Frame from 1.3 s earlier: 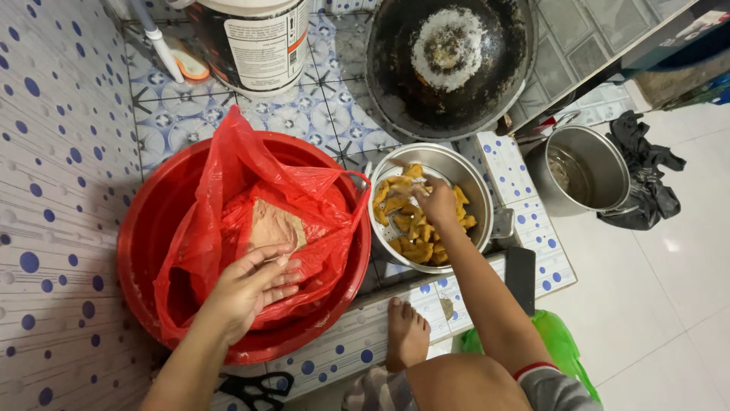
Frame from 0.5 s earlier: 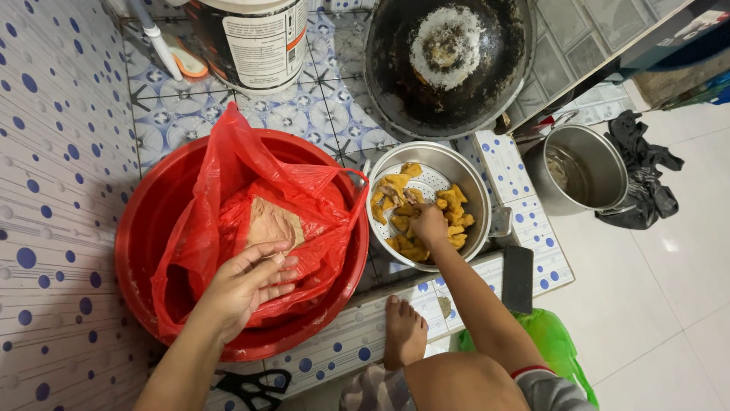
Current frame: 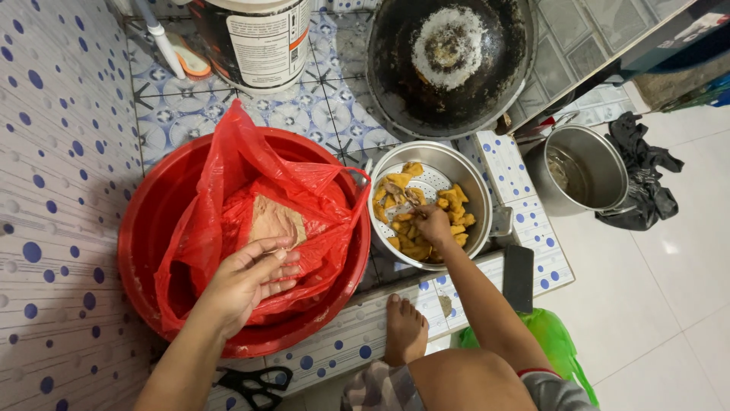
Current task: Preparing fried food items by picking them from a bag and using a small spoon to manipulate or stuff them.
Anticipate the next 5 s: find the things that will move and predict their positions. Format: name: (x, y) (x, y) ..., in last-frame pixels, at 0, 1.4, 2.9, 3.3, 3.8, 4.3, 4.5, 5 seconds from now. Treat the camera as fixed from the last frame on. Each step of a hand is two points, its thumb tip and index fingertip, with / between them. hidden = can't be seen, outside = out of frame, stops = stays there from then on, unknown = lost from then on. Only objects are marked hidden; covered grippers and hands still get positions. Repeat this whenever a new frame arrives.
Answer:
small gold spoon: (415, 202) (328, 224) (290, 215) (296, 200) (307, 223) (305, 232) (310, 235) (314, 243)
fried tofu piece: hidden (325, 256) (294, 248) (294, 246) (269, 228) (267, 231) stops
left hand: (282, 255)/(291, 242) (329, 269)/(316, 242) (288, 247)/(289, 226) (284, 248)/(288, 233) (264, 230)/(265, 216) (266, 235)/(267, 219) (266, 236)/(267, 220) (256, 235)/(257, 221)
right hand: (413, 219)/(410, 210) (335, 261)/(327, 243) (306, 250)/(298, 242) (301, 242)/(298, 230) (334, 233)/(318, 225) (325, 241)/(318, 235) (332, 244)/(329, 244) (337, 243)/(330, 241)

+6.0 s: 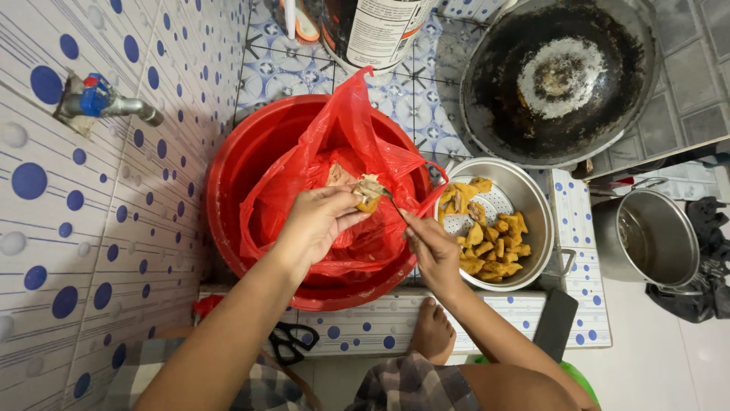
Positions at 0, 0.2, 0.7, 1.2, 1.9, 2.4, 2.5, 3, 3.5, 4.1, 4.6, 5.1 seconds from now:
small gold spoon: (388, 196) (391, 204) (395, 213) (420, 183) (412, 208) (413, 212) (416, 208) (408, 208) (426, 197) (503, 184) (482, 206) (506, 216)
fried tofu piece: (367, 196) (368, 199) (362, 197) (347, 172) (359, 179) (374, 204) (372, 204) (397, 241) (429, 227) (492, 201) stops
left hand: (363, 197)/(362, 189) (362, 200)/(360, 192) (349, 196)/(352, 185) (341, 174)/(335, 161) (354, 182)/(349, 164) (369, 205)/(370, 187) (365, 204)/(368, 188) (388, 229)/(393, 230) (380, 229)/(379, 235) (373, 227)/(375, 222) stops
right hand: (410, 231)/(404, 214) (414, 234)/(407, 216) (426, 236)/(413, 223) (442, 216)/(433, 196) (438, 239)/(426, 223) (436, 239)/(424, 222) (439, 236)/(426, 220) (403, 262)/(413, 212) (426, 233)/(429, 218) (492, 205)/(500, 199) (471, 228)/(479, 233) (483, 236)/(490, 241)

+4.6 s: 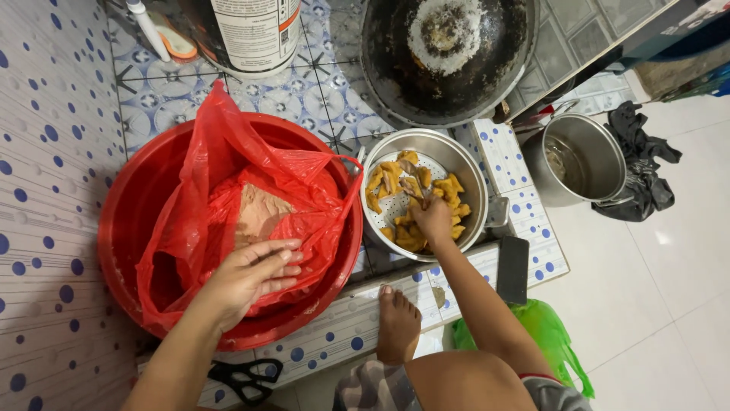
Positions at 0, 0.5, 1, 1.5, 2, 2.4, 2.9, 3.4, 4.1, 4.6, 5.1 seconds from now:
small gold spoon: (415, 183) (440, 186) (345, 208) (353, 204) (323, 225) (317, 236) (317, 243) (322, 246) (328, 221) (324, 248) (338, 223)
fried tofu piece: hidden hidden (309, 257) (307, 263) (277, 250) (263, 251) (261, 250) (263, 254) (229, 236) (273, 257) (276, 264)
left hand: (288, 253)/(297, 243) (289, 256)/(297, 245) (340, 277)/(318, 235) (309, 252)/(313, 240) (285, 234)/(283, 228) (277, 239)/(280, 229) (266, 239)/(270, 236) (262, 238)/(267, 234) (236, 222)/(235, 210) (286, 247)/(285, 230) (283, 253)/(288, 237)
right hand: (411, 208)/(421, 210) (425, 211)/(432, 215) (321, 259)/(347, 250) (327, 254)/(354, 250) (343, 247)/(325, 247) (345, 257)/(331, 240) (345, 260)/(331, 245) (352, 260)/(337, 243) (358, 246)/(344, 231) (360, 257)/(340, 250) (375, 250)/(358, 238)

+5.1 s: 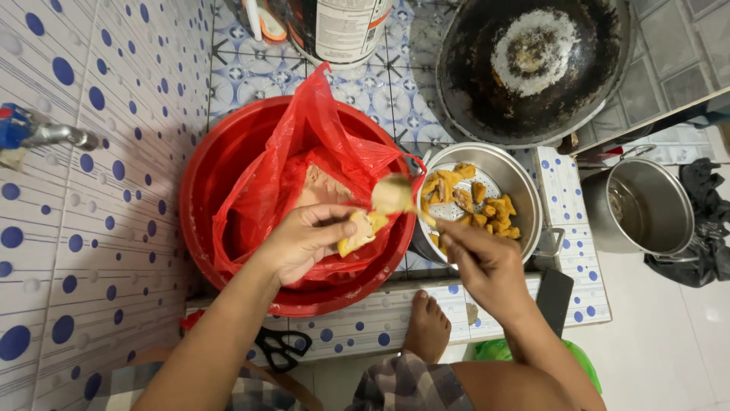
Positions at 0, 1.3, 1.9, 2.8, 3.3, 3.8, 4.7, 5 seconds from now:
small gold spoon: (415, 209) (437, 169) (452, 191) (472, 178) (402, 202) (406, 201) (345, 195) (342, 204)
fried tofu piece: (360, 231) (425, 210) (442, 213) stops
fried tofu piece: hidden hidden hidden hidden (382, 246) (378, 245) (315, 190) (317, 192)
left hand: (353, 227)/(358, 214) (367, 242)/(362, 225) (359, 240)/(360, 224) (360, 239)/(362, 223) (389, 266)/(385, 233) (377, 244)/(380, 229) (310, 188)/(304, 173) (312, 191)/(307, 177)
right hand: (445, 241)/(432, 226) (435, 219)/(441, 197) (449, 224)/(455, 201) (444, 211)/(454, 202) (377, 249)/(386, 238) (379, 242)/(386, 234) (361, 214)/(351, 209) (347, 217)/(339, 215)

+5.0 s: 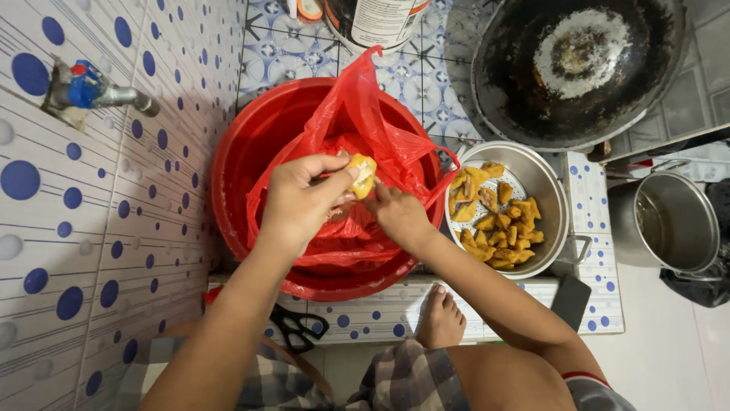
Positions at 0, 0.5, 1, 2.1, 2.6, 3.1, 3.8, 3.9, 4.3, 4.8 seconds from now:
small gold spoon: (372, 191) (365, 204) (359, 217) (391, 176) (382, 184) (398, 184) (407, 204) (408, 207) (419, 195) (435, 193)
fried tofu piece: (362, 175) (361, 176) (357, 174) (356, 170) (346, 165) (331, 151) (370, 181) (369, 180) (375, 182) (387, 218)
left hand: (358, 173)/(351, 159) (355, 173)/(353, 159) (355, 177)/(353, 162) (345, 166)/(347, 162) (328, 162)/(334, 161) (308, 148)/(320, 146) (365, 184)/(362, 162) (362, 183)/(359, 161) (368, 179)/(369, 158) (382, 205)/(392, 197)
right hand: (376, 204)/(368, 201) (381, 221)/(381, 223) (378, 223)/(372, 218) (413, 202)/(406, 187) (423, 215)/(401, 195) (441, 212)/(421, 194) (435, 222)/(423, 211) (436, 228)/(423, 218) (448, 221)/(434, 209) (429, 234)/(440, 198)

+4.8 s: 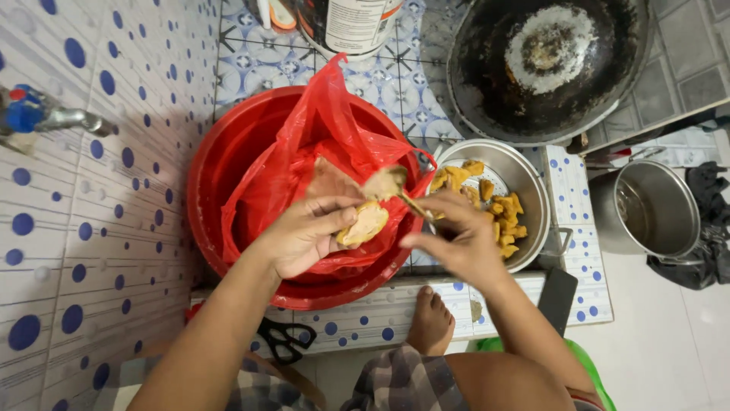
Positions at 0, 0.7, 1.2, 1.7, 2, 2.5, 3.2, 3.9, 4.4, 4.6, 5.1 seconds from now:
small gold spoon: (405, 198) (395, 212) (494, 172) (522, 177) (496, 173) (539, 188) (530, 184) (504, 174) (489, 185) (489, 187) (449, 183)
fried tofu piece: (363, 225) (399, 241) (476, 195) stops
fried tofu piece: hidden hidden hidden hidden hidden hidden hidden hidden (510, 199) (509, 199) (425, 219)
left hand: (354, 213)/(363, 204) (376, 226)/(382, 240) (360, 218)/(363, 211) (361, 215)/(367, 208) (359, 217)/(363, 210) (362, 214)/(368, 206) (363, 215)/(367, 208) (365, 215)/(369, 207) (366, 213)/(370, 206) (364, 215)/(368, 207) (395, 244)/(388, 215)
right hand: (402, 239)/(410, 203) (401, 254)/(404, 229) (484, 196)/(492, 190) (502, 201)/(503, 195) (482, 195)/(484, 188) (509, 196)/(507, 186) (502, 184)/(506, 187) (493, 204)/(507, 200) (501, 212)/(495, 195) (498, 207)/(495, 197) (431, 216)/(438, 214)

